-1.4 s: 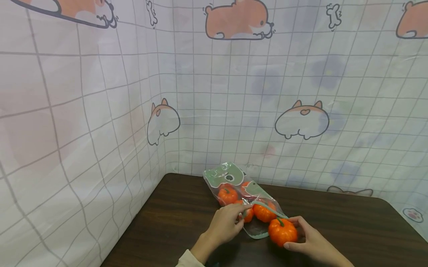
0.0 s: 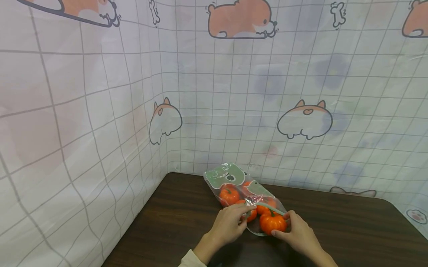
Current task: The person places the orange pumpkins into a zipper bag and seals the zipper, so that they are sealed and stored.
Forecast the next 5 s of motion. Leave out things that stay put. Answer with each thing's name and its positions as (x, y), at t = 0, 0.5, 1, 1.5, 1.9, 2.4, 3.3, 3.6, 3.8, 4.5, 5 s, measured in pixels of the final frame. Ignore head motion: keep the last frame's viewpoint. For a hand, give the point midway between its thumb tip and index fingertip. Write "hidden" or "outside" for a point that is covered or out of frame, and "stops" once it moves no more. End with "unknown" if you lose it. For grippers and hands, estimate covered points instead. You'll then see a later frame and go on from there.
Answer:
orange toy pumpkin: (273, 223) (271, 221) (271, 217) (269, 213) (270, 212) (274, 210) (280, 208) (280, 208) (281, 208) (280, 207) hidden
left hand: (249, 210) (249, 210) (250, 210) (249, 211) (251, 214) (259, 221) (254, 218) (257, 219) (259, 220) (259, 220) (257, 213)
right hand: (274, 222) (274, 220) (274, 214) (275, 214) (276, 213) (282, 208) (284, 203) (287, 201) (287, 200) (285, 203) (267, 220)

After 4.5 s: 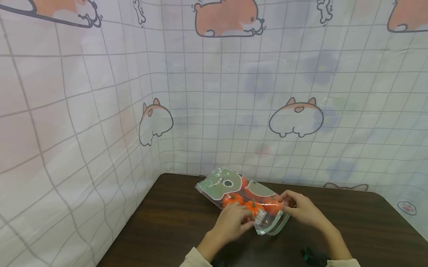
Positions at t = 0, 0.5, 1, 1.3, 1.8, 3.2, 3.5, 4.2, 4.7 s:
left hand: (251, 220) (249, 212) (247, 210) (246, 211) (245, 210) (240, 205) (238, 205) (236, 203) (235, 202)
right hand: (276, 201) (259, 219) (254, 214) (256, 211) (256, 211) (260, 212) (261, 211) stops

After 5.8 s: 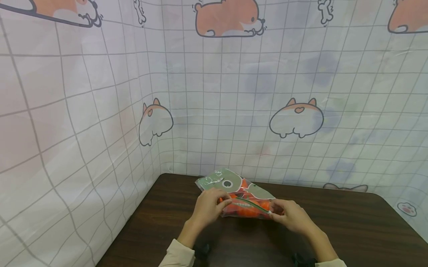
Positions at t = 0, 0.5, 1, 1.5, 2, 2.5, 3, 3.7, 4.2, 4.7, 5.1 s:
left hand: (230, 199) (229, 198) (228, 197) (226, 196) (225, 195) (224, 194) (222, 193) (219, 191) (217, 190) stops
right hand: (267, 211) (269, 210) (270, 210) (271, 210) (273, 210) (274, 210) (276, 211) (277, 211) (279, 211) stops

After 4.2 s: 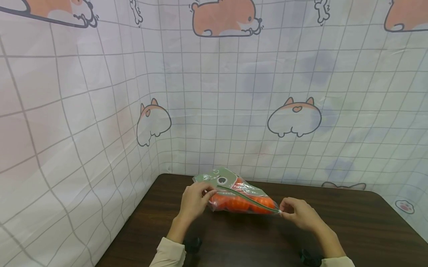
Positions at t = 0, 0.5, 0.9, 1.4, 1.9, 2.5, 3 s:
left hand: (215, 190) (214, 189) (214, 189) (216, 191) (220, 196) (225, 205) (228, 217)
right hand: (277, 210) (278, 211) (279, 211) (280, 212) (283, 213) stops

